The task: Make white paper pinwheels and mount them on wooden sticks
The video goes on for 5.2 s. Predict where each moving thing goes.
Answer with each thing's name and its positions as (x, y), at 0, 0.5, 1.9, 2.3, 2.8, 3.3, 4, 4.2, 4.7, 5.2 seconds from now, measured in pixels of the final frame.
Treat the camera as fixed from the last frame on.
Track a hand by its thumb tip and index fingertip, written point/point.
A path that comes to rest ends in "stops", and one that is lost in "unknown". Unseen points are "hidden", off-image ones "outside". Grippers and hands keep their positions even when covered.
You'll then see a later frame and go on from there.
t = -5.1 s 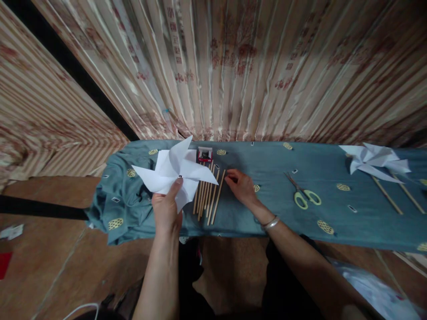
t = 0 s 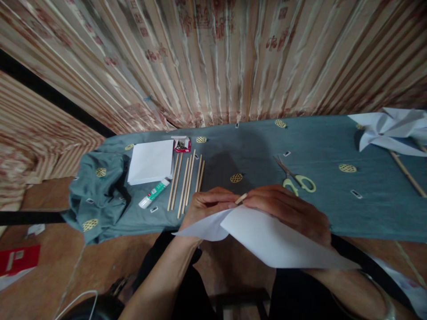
white paper pinwheel: (248, 230) (239, 201) (233, 192) (233, 191) (232, 191) (232, 191) (227, 211) stops
wooden stick: (230, 208) hidden hidden (216, 226) (216, 227) (217, 230) (227, 261) (228, 261) (233, 264) (234, 262)
left hand: (241, 207)/(239, 200) (243, 202)/(236, 203) (237, 201)/(233, 195) (237, 200)/(231, 195) (237, 199)/(231, 195) (239, 202)/(233, 196) (235, 239)/(236, 237) (233, 239)/(235, 238) (236, 236)/(238, 237) (239, 239)/(240, 234)
right hand: (254, 218)/(241, 208) (244, 201)/(241, 198) (233, 193)/(233, 191) (233, 192)/(233, 190) (233, 193)/(233, 191) (232, 193)/(232, 192) (227, 215)/(225, 207) (224, 214)/(226, 207) (227, 208)/(240, 203) (230, 209)/(243, 201)

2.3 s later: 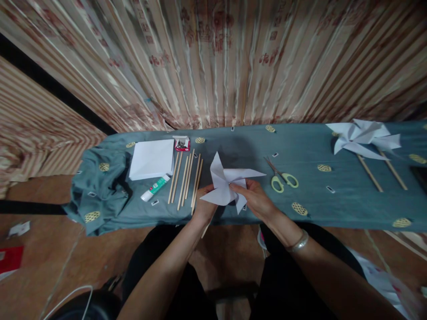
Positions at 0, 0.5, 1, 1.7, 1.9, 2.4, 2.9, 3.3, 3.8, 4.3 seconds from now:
white paper pinwheel: (228, 185) (228, 185) (227, 185) (223, 202) stops
wooden stick: (213, 215) (213, 216) (214, 218) (223, 244) (223, 244) (228, 246) (231, 245) stops
left hand: (232, 191)/(227, 188) (231, 191)/(227, 189) (234, 193)/(228, 189) (229, 225)/(230, 225) (228, 225)/(229, 226) (230, 223)/(232, 225) (233, 226)/(234, 223) (232, 227)/(233, 224) (232, 227)/(231, 228) (229, 226)/(232, 228)
right hand: (228, 184)/(229, 184) (228, 185)/(228, 185) (228, 185)/(227, 186) (223, 205)/(221, 199) (220, 204)/(222, 199) (223, 201)/(234, 197) (225, 202)/(237, 195) (224, 203)/(236, 195) (224, 204)/(235, 195) (224, 203)/(234, 197)

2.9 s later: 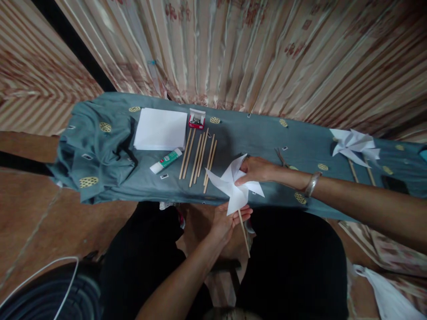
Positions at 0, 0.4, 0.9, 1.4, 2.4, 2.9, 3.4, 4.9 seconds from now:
white paper pinwheel: (234, 184) (234, 184) (233, 184) (233, 184) (240, 183) (249, 152) (248, 134) (259, 135)
wooden stick: (242, 221) (241, 221) (241, 220) (240, 220) (243, 223) (250, 190) (249, 169) (253, 167)
metal thumbtack: hidden hidden hidden hidden (240, 183) (251, 151) (252, 131) (262, 134)
left hand: (246, 205)/(245, 203) (246, 205)/(243, 204) (246, 205)/(242, 207) (243, 204)/(243, 207) (250, 202)/(250, 207) (260, 172)/(255, 176) (259, 153)/(255, 155) (256, 170)/(252, 167)
right hand: (236, 184)/(249, 178) (234, 184)/(248, 178) (235, 185)/(247, 178) (233, 185)/(244, 180) (244, 171)/(244, 177) (297, 147)/(288, 150) (242, 184)/(241, 185) (277, 151)/(276, 142)

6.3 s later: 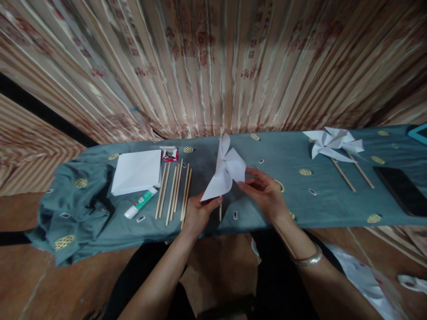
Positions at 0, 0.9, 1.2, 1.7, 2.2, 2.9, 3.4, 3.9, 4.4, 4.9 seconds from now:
white paper pinwheel: (225, 168) (231, 165) (231, 165) (227, 161) (225, 159) (213, 193) (191, 190) (186, 188) stops
wooden stick: (221, 194) (210, 191) (207, 188) (203, 188) (195, 192) (152, 183) (134, 179) (123, 181) (114, 184) (106, 187)
left hand: (223, 199)/(221, 194) (216, 196)/(212, 193) (214, 195)/(210, 191) (208, 195)/(206, 191) (200, 199)/(199, 194) (165, 192)/(160, 188) (149, 188)/(145, 185) (139, 189)/(136, 187) (132, 192)/(132, 189) (118, 197)/(121, 194)
right hand: (238, 185)/(242, 172) (233, 188)/(237, 174) (242, 183)/(240, 175) (230, 170)/(250, 155) (232, 168)/(248, 151) (215, 218)/(195, 209) (188, 227)/(174, 222) (219, 199)/(211, 189) (206, 192)/(200, 188) (166, 195)/(168, 196)

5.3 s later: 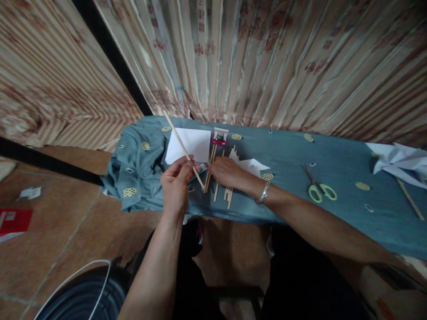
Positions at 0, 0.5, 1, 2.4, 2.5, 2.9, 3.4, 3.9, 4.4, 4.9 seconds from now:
white paper pinwheel: (246, 167) (246, 167) (246, 167) (275, 165) (274, 165) (274, 166) (274, 167) (275, 167) stops
wooden stick: (184, 149) (217, 153) (220, 158) (257, 169) (258, 169) (261, 169) (261, 169) (262, 170) stops
metal thumbtack: hidden (265, 163) (270, 170) (278, 170) (277, 171) (276, 171) (275, 172) stops
left hand: (196, 160)/(192, 159) (222, 163)/(215, 161) (221, 164)/(221, 159) (273, 167)/(267, 169) (273, 167)/(267, 168) (273, 167)/(268, 169) (274, 169)/(270, 169) (275, 169)/(270, 171) (276, 171)/(272, 171) (277, 173)/(272, 173)
right hand: (212, 171)/(211, 175) (266, 164)/(266, 164) (269, 168)/(268, 167) (280, 172)/(280, 171) (279, 173)/(278, 172) (279, 172)/(277, 172) (278, 173)/(275, 173) (278, 172)/(283, 153) stops

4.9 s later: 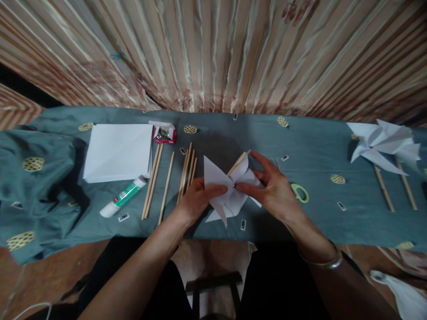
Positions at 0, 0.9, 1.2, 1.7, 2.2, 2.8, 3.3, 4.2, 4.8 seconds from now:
white paper pinwheel: (231, 186) (235, 187) (237, 192) (235, 193) (259, 234) (292, 302) (289, 314) outside outside
wooden stick: (218, 187) (218, 186) (221, 189) (219, 192) (217, 204) (227, 232) (226, 249) (233, 262) (234, 264)
metal thumbtack: (234, 185) (238, 185) (241, 191) (238, 192) hidden hidden hidden hidden hidden
left hand: (230, 190)/(228, 188) (235, 191)/(230, 189) (236, 196)/(231, 193) (235, 194)/(229, 191) (228, 199)/(228, 199) (247, 237)/(238, 212) (248, 249)/(242, 234) (253, 260)/(253, 242) (248, 262)/(250, 248)
right hand: (235, 186)/(248, 153) (238, 187)/(240, 179) (240, 197)/(241, 188) (240, 198)/(240, 190) (268, 231)/(263, 229) (294, 277)/(277, 274) (291, 280)/(280, 287) (302, 301)/(291, 297) (297, 291)/(286, 292)

